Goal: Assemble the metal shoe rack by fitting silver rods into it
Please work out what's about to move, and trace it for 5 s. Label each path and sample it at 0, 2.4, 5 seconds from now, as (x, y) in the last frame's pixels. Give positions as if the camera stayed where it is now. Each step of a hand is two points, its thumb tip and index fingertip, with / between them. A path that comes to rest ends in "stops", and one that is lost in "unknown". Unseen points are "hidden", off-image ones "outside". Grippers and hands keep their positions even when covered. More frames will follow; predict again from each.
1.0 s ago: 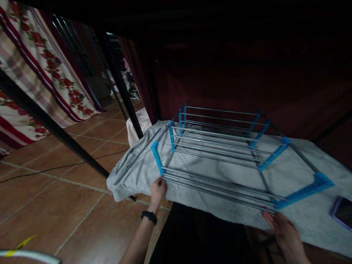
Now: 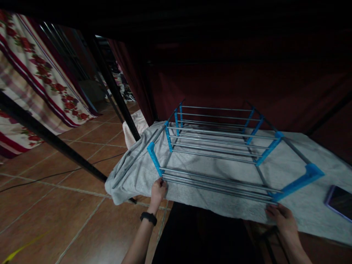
silver metal rod: (215, 191) (189, 186) (214, 193)
left hand: (165, 182)/(167, 181) (193, 186)/(191, 184) (161, 185)/(162, 180)
right hand: (268, 206)/(274, 207) (245, 223)/(242, 219) unknown

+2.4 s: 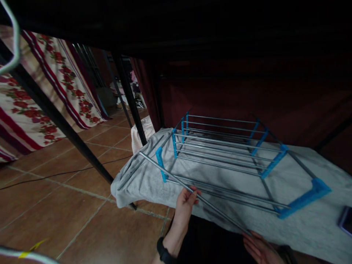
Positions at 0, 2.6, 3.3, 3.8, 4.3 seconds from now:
silver metal rod: (194, 193) (218, 202) (219, 204) (216, 200) (212, 196)
left hand: (198, 191)/(196, 190) (166, 190)/(167, 185) (169, 184)/(166, 185) (169, 184)/(166, 184) (170, 184)/(168, 182)

